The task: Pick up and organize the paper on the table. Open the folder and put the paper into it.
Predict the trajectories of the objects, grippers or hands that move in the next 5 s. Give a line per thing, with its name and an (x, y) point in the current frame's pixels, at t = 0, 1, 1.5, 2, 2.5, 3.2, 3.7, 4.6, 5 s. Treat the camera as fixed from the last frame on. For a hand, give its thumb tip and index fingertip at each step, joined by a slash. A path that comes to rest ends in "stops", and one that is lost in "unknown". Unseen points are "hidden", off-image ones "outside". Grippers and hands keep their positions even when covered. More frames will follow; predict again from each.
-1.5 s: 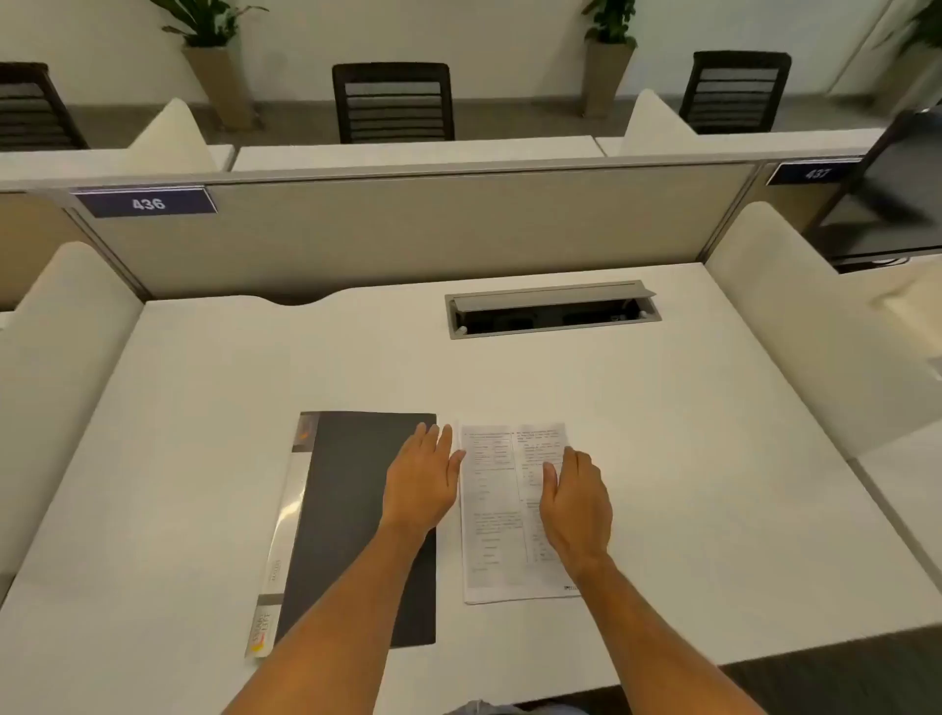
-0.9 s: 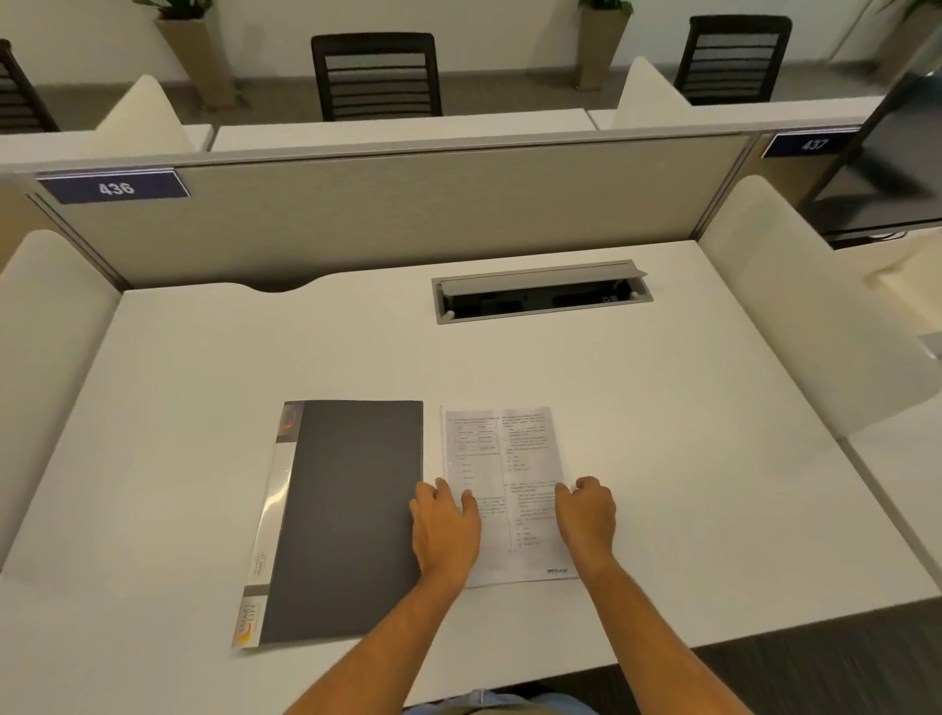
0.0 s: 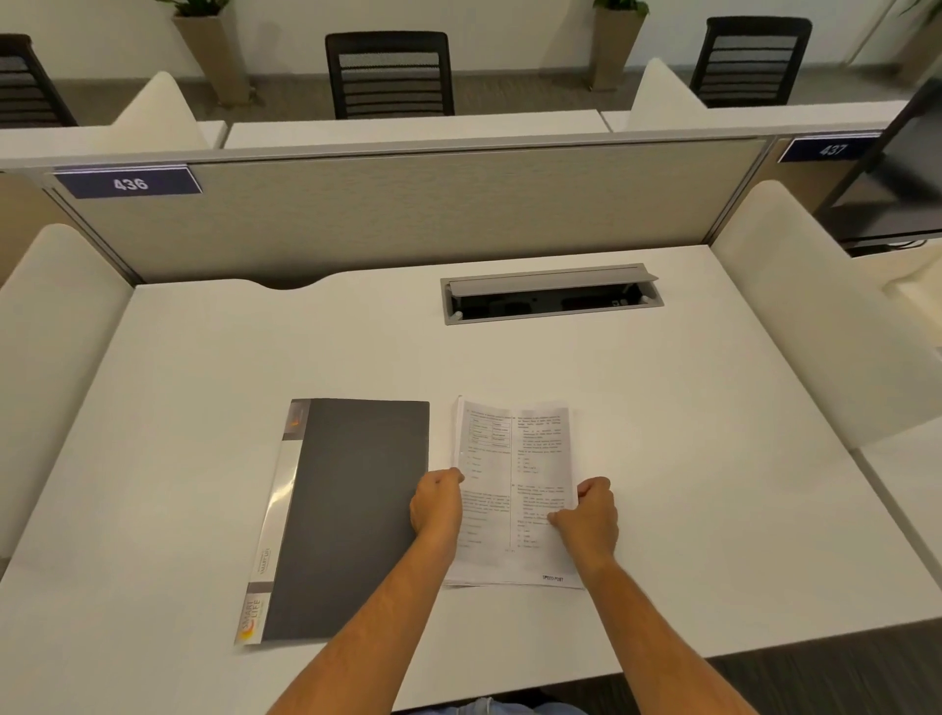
stack of printed white papers: (514, 492) (509, 499) (535, 472) (535, 476) (500, 498) (510, 496) (407, 527) (375, 525) (372, 525)
dark gray folder with metal clip: (344, 516) (344, 516) (344, 516) (344, 516) (344, 516) (342, 508) (262, 526) (237, 521) (237, 521)
left hand: (453, 477)/(460, 482) (486, 475)/(478, 459) (497, 473)/(504, 476) (490, 484)/(492, 459) (412, 512)/(403, 476) (284, 624)/(299, 585) (207, 632)/(213, 635) (271, 538)/(272, 525) (282, 537)/(293, 493)
right hand: (554, 520)/(580, 499) (546, 530)/(551, 500) (558, 490)/(570, 453) (551, 483)/(559, 464) (545, 490)/(546, 466) (539, 509)/(540, 483) (438, 528)/(448, 502) (408, 514)/(410, 490) (404, 513)/(409, 492)

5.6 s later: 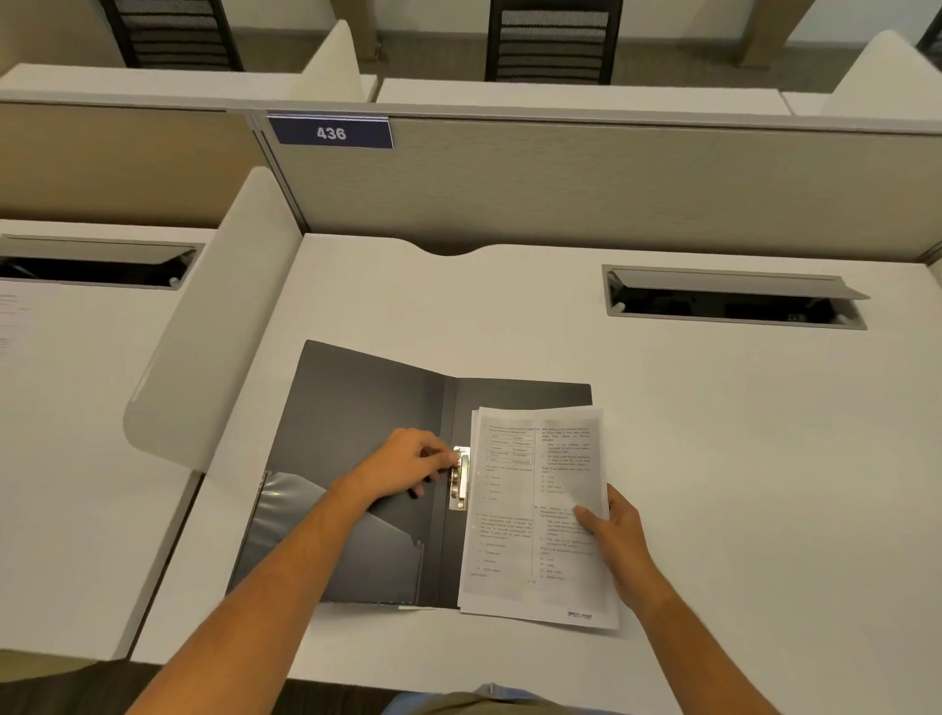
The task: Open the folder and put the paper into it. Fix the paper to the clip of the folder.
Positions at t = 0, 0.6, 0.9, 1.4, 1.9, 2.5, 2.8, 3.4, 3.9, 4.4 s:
stack of printed white papers: (537, 512) (539, 507) (548, 495) (537, 494) (539, 489) (524, 494) stops
left hand: (453, 456)/(453, 462) (447, 481)/(450, 478) (457, 559)/(449, 513) (450, 549)/(441, 512) (457, 550)/(444, 511) (475, 572)/(451, 516) (486, 593)/(451, 523) (480, 585)/(450, 520) stops
right hand: (573, 505)/(577, 486) (576, 504)/(579, 481) (586, 493)/(590, 466) (573, 490)/(576, 466) (575, 490)/(580, 466) (552, 481)/(577, 457) (563, 483)/(583, 465) (587, 469)/(595, 451) (591, 458)/(596, 449) (586, 458)/(589, 446)

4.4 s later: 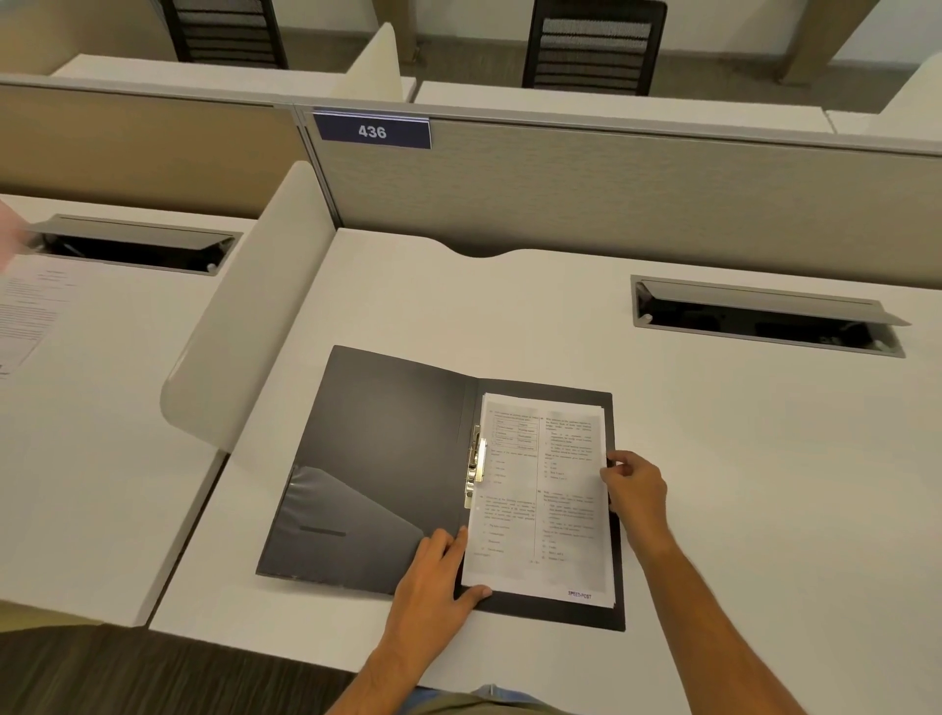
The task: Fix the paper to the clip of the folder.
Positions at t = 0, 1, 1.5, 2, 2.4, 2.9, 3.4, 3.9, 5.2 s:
left hand: (488, 581)/(466, 525) (490, 575)/(466, 524) (495, 575)/(470, 524) (492, 559)/(473, 502) (491, 559)/(474, 509) (468, 430)/(478, 421) (479, 461)/(479, 459) (479, 503)/(465, 504) (345, 487)/(317, 451)
right hand: (605, 468)/(609, 456) (584, 480)/(601, 457) (573, 484)/(601, 449) (534, 505)/(549, 447) (504, 551)/(517, 474) stops

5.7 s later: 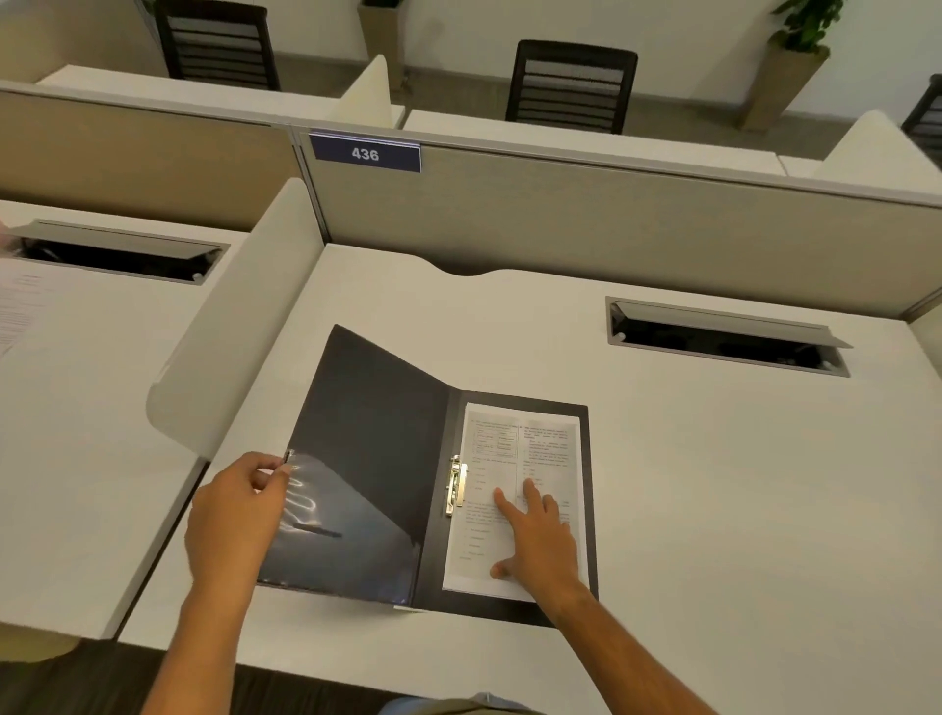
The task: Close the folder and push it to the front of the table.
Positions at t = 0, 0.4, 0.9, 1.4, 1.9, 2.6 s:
dark gray folder with metal clip: (442, 489) (469, 496) (521, 501) (515, 506) (517, 446) (524, 365)
left hand: (283, 466)/(279, 467) (389, 479)/(404, 491) (505, 526)/(469, 475) (530, 555)/(493, 483) (524, 493)/(496, 429) (528, 397)/(503, 349)
right hand: (482, 554)/(498, 483) (523, 518)/(541, 493) (618, 495)/(599, 512) (541, 594)/(557, 514) (539, 542)/(557, 457) (539, 429)/(558, 369)

